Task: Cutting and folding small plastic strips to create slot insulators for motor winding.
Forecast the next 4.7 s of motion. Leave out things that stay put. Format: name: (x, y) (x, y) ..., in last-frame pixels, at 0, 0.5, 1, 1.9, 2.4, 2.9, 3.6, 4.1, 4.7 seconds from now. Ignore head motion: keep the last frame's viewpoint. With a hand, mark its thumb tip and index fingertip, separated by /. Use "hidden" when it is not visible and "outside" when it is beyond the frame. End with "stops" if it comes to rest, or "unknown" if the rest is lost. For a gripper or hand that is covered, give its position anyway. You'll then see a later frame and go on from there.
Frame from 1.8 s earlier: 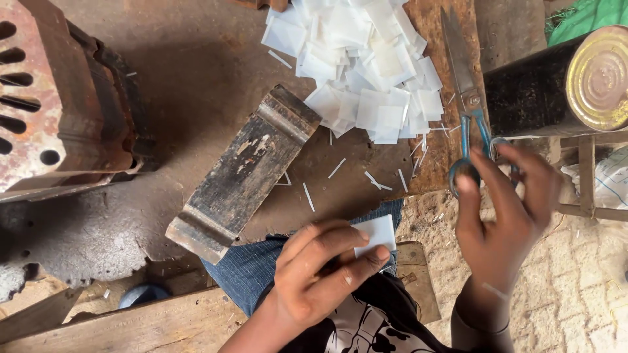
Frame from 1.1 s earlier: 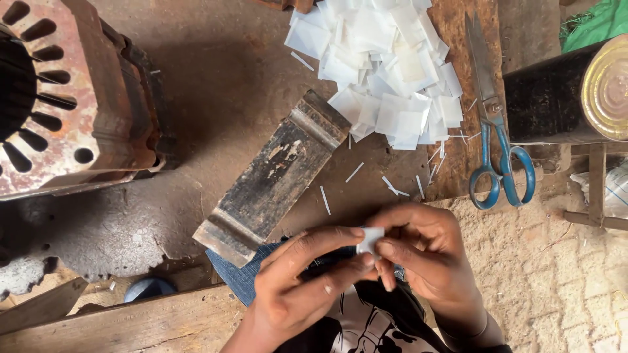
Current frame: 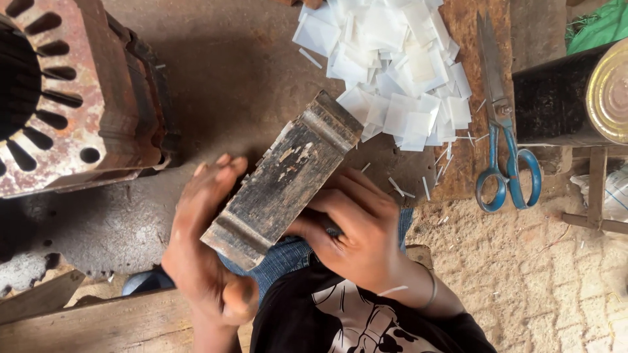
blue-handled scissors: (500, 113) (500, 113) (500, 113) (502, 185) (500, 194) (479, 211) (444, 245) (440, 261) (432, 271)
small dark metal stator core: (282, 179) (278, 177) (285, 171) (267, 179) stops
translucent white plastic piece: hidden hidden hidden hidden hidden (433, 122) (433, 119) (435, 162) (417, 194)
left hand: (240, 294)/(220, 181) (287, 271)/(217, 172) (269, 264)/(251, 194) (386, 166)/(423, 109) (408, 115)/(450, 69) (405, 137)/(423, 120) (393, 134)/(414, 119) (418, 166)/(433, 139) (430, 204)/(435, 182)
right hand: (289, 212)/(306, 203) (302, 190)/(309, 175) (460, 195)/(473, 197) (455, 235)/(470, 203) (441, 236)/(452, 211) (430, 247)/(434, 244) (431, 301)/(409, 253) outside/(401, 302) outside/(406, 284)

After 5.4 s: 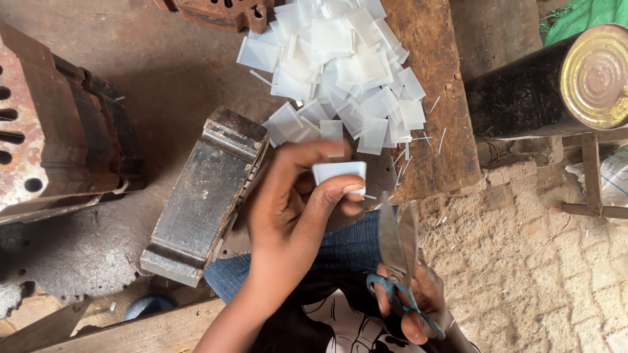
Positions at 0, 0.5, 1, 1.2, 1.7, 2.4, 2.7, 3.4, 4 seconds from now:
blue-handled scissors: hidden hidden (388, 274) (385, 272) (381, 267) (442, 120) stops
translucent white plastic piece: (339, 176) (353, 196) (349, 199) (344, 198) (338, 198) (344, 217) (352, 243) (320, 260) hidden
left hand: (344, 182)/(335, 158) (361, 198)/(369, 179) (359, 204)/(365, 187) (358, 202)/(364, 186) (352, 195)/(361, 181) (352, 237)/(343, 233) (357, 269)/(349, 260) (323, 277)/(310, 257) (64, 324)/(135, 147)

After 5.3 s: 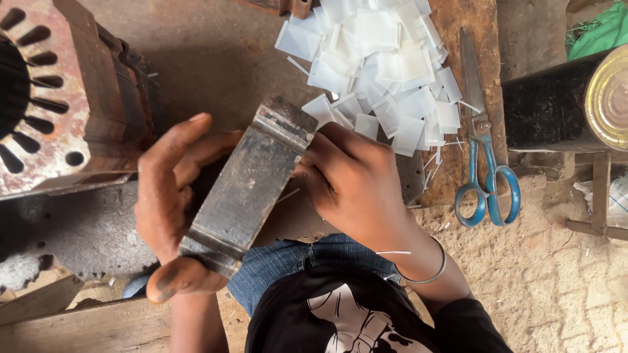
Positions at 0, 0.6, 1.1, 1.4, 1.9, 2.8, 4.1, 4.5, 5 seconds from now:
blue-handled scissors: (480, 126) (486, 129) (492, 200) (465, 236) (403, 279) (396, 264) (400, 277) (441, 259) (489, 117)
translucent white plastic piece: hidden hidden hidden (386, 166) (370, 193) (359, 189) (370, 202) (379, 195) (388, 216)
left hand: (154, 289)/(197, 117) (330, 289)/(320, 249) (373, 152)/(399, 108) (390, 181)/(376, 143) (374, 191)/(383, 171) (372, 190)/(378, 166) (379, 209)/(379, 187) (370, 191)/(378, 173) (368, 218)/(375, 200)
right hand: (301, 166)/(309, 162) (487, 188)/(500, 185) (462, 254)/(476, 218) (456, 289)/(430, 264) (431, 327)/(397, 255) (388, 306)/(405, 247) (411, 336)/(416, 262) (419, 282)/(429, 252) (487, 174)/(485, 155)

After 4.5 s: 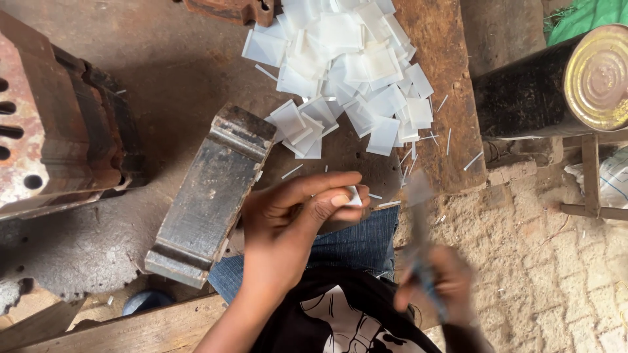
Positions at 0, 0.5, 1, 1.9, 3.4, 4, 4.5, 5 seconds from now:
blue-handled scissors: (420, 255) (453, 111) (449, 114) (449, 114) (449, 114) (460, 174) (463, 190) (400, 268)
translucent white plastic piece: (348, 196) (358, 217) (396, 243) (316, 259) hidden hidden hidden hidden
left hand: (339, 193)/(347, 174) (340, 220)/(345, 201) (333, 244)/(336, 235) (316, 273)/(298, 259) (221, 320)/(153, 251) (356, 171)/(382, 122) (384, 160)/(420, 118) (352, 172)/(365, 153)
right hand: (404, 279)/(411, 249) (459, 168)/(455, 149) (418, 238)/(412, 231) (329, 264)/(321, 240) (393, 180)/(409, 172) (454, 227)/(473, 196) (432, 244)/(437, 215) (428, 322)/(397, 247)

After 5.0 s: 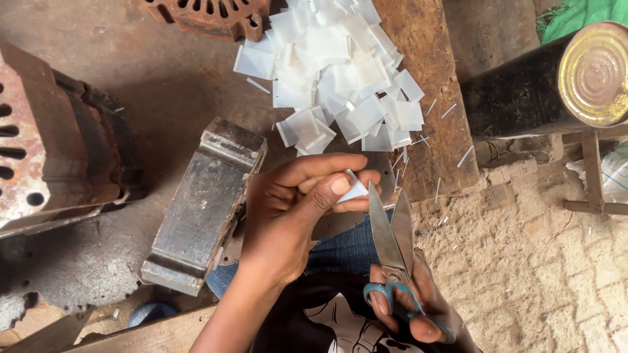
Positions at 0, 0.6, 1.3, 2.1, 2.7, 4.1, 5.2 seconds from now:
blue-handled scissors: (396, 271) (382, 278) (398, 268) (390, 278) (384, 274) (383, 259) (422, 108)
translucent white plastic piece: (352, 187) (338, 205) (324, 187) (346, 205) (333, 197) (329, 197) (413, 232)
left hand: (343, 179)/(354, 160) (350, 208)/(353, 190) (338, 195)/(341, 173) (351, 209)/(357, 191) (340, 199)/(347, 180) (339, 200)/(350, 184) (316, 264)/(319, 244)
right hand: (426, 324)/(394, 250) (404, 331)/(399, 260) (398, 318)/(393, 259) (407, 329)/(405, 260) (412, 328)/(398, 253) (385, 309)/(392, 248) (429, 232)/(419, 223)

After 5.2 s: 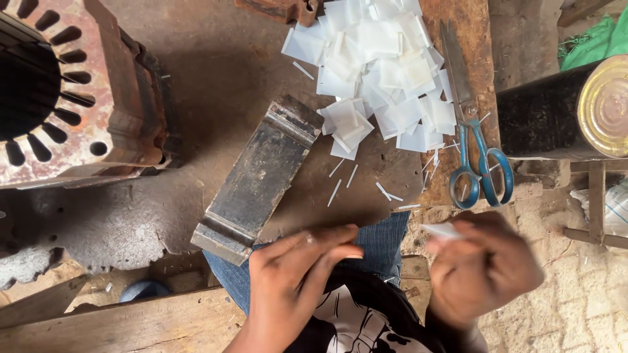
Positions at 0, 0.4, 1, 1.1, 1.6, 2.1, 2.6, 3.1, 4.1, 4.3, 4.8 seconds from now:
blue-handled scissors: (466, 114) (466, 114) (466, 114) (466, 114) (466, 114) (466, 114) (466, 113) (473, 189) (420, 279) (411, 280) (406, 272)
translucent white plastic piece: (442, 231) (361, 243) (299, 201) (287, 195) hidden hidden hidden hidden hidden hidden hidden
translucent white plastic piece: hidden hidden hidden hidden hidden hidden hidden hidden (364, 180) (369, 182) (376, 192)
left hand: (346, 252)/(353, 232) (343, 249)/(350, 232) (264, 308)/(241, 276) (221, 309)/(170, 271) (293, 243)/(196, 166) (290, 217)/(201, 170) (284, 260)/(232, 259) (324, 160)/(338, 114) (374, 185)/(376, 162) (371, 180)/(378, 158) (383, 195)/(385, 175)
right hand: (458, 232)/(450, 223) (383, 240)/(380, 225) (309, 210)/(314, 197) (298, 197)/(299, 191) (289, 199)/(291, 195) (294, 177)/(306, 171) (470, 173)/(482, 171) (459, 243)/(487, 208) (444, 331)/(401, 262) (446, 323)/(406, 260) (418, 325)/(417, 254)

